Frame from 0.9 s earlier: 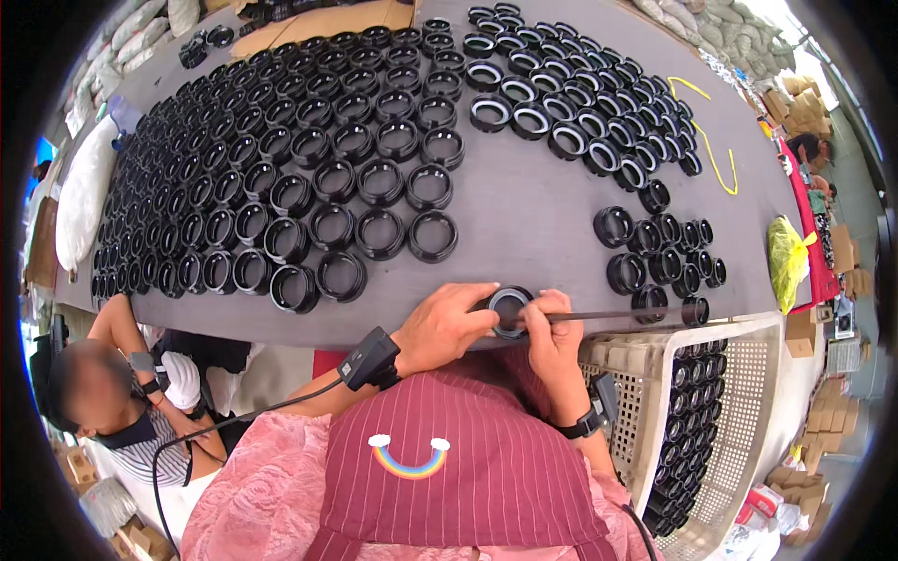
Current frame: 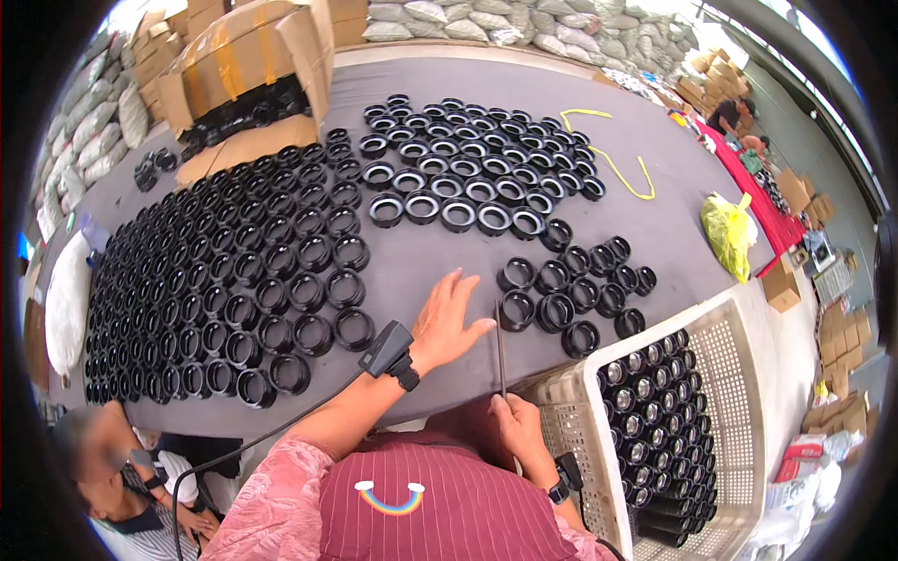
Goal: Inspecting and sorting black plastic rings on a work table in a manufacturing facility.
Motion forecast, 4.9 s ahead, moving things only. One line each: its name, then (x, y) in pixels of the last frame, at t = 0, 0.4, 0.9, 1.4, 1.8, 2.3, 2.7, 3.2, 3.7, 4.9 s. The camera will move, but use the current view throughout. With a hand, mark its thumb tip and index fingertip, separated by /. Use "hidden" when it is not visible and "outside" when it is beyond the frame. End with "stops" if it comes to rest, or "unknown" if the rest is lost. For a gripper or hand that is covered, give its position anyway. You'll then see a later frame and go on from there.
long thin metal rod: (501, 358) (517, 416) (517, 434) (526, 422) (532, 413) (527, 406) (525, 393) (535, 360) (559, 362) (531, 378)
black ring with pale liner: (422, 206) (422, 206) (422, 206) (422, 206) (422, 206) (422, 206) (443, 253) (453, 319) (453, 315) (433, 372)
black ring with pale liner: (377, 175) (377, 175) (377, 175) (377, 175) (377, 175) (377, 173) (403, 200) (419, 245) stops
black ring with pale liner: (408, 181) (408, 181) (408, 181) (408, 181) (408, 181) (422, 211) (435, 241) (452, 279) (445, 276) (445, 276)
black plastic ring: (516, 310) (529, 314) (579, 301) (596, 286) hidden hidden hidden hidden hidden hidden
black plastic ring: (516, 275) (516, 275) (565, 257) (595, 251) hidden hidden hidden hidden hidden hidden
black plastic ring: (556, 311) (556, 311) (602, 305) (620, 304) hidden hidden hidden hidden hidden hidden
black plastic ring: (551, 276) (551, 276) (594, 265) (617, 272) hidden hidden hidden hidden hidden hidden
black plastic ring: (556, 234) (556, 234) (556, 234) (556, 234) (581, 226) stops
left hand: (483, 319)/(471, 279) (549, 355)/(552, 289) (594, 329)/(588, 273) (594, 282)/(576, 246) (577, 245)/(568, 225) (430, 184)/(413, 168) (455, 219)/(439, 203) (461, 285)/(452, 252) (421, 423)/(417, 412) (420, 398)/(416, 370)
right hand: (496, 398)/(495, 410) (502, 457)/(494, 467) (504, 456)/(496, 464) (506, 456)/(501, 463) (508, 455)/(510, 458) (512, 454)/(516, 456) (513, 441)/(506, 447) (509, 412)/(503, 419) (522, 372)/(508, 375) (475, 373)/(471, 371)

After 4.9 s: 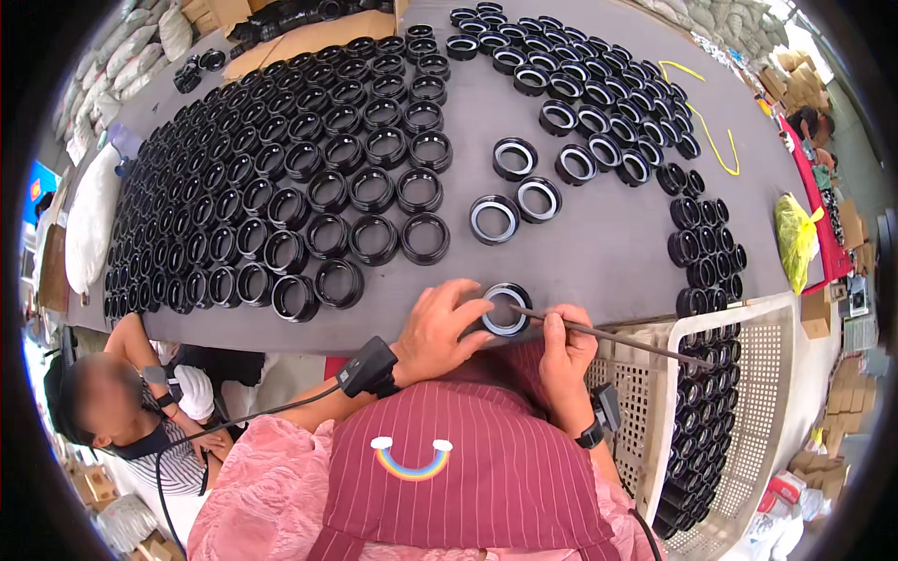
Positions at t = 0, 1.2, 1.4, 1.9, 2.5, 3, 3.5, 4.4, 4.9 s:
long thin metal rod: (610, 337) (609, 343) (607, 334) (608, 346) (655, 362) (532, 357) (559, 354) (622, 342) (641, 348)
black ring with pale liner: (505, 309) (515, 312) (514, 313) (513, 316) (518, 305) (651, 242) stops
black ring with pale liner: (494, 219) (494, 219) (494, 219) (494, 219) (494, 219) (494, 219) (502, 248) (508, 321) (512, 317)
left hand: (484, 336)/(488, 304) (486, 338)/(491, 323) (486, 341)/(491, 327) (486, 336)/(491, 326) (496, 326)/(493, 314) (507, 284)/(496, 260) (491, 273)/(490, 219) (486, 347)/(493, 327) (492, 342)/(488, 327)
right hand: (553, 317)/(548, 314) (545, 332)/(537, 334) (532, 328)/(529, 333) (540, 308)/(538, 308) (578, 347)/(571, 362) (530, 405)/(541, 411) (545, 365)/(541, 382) (545, 318)/(548, 317) (565, 328)/(559, 337)

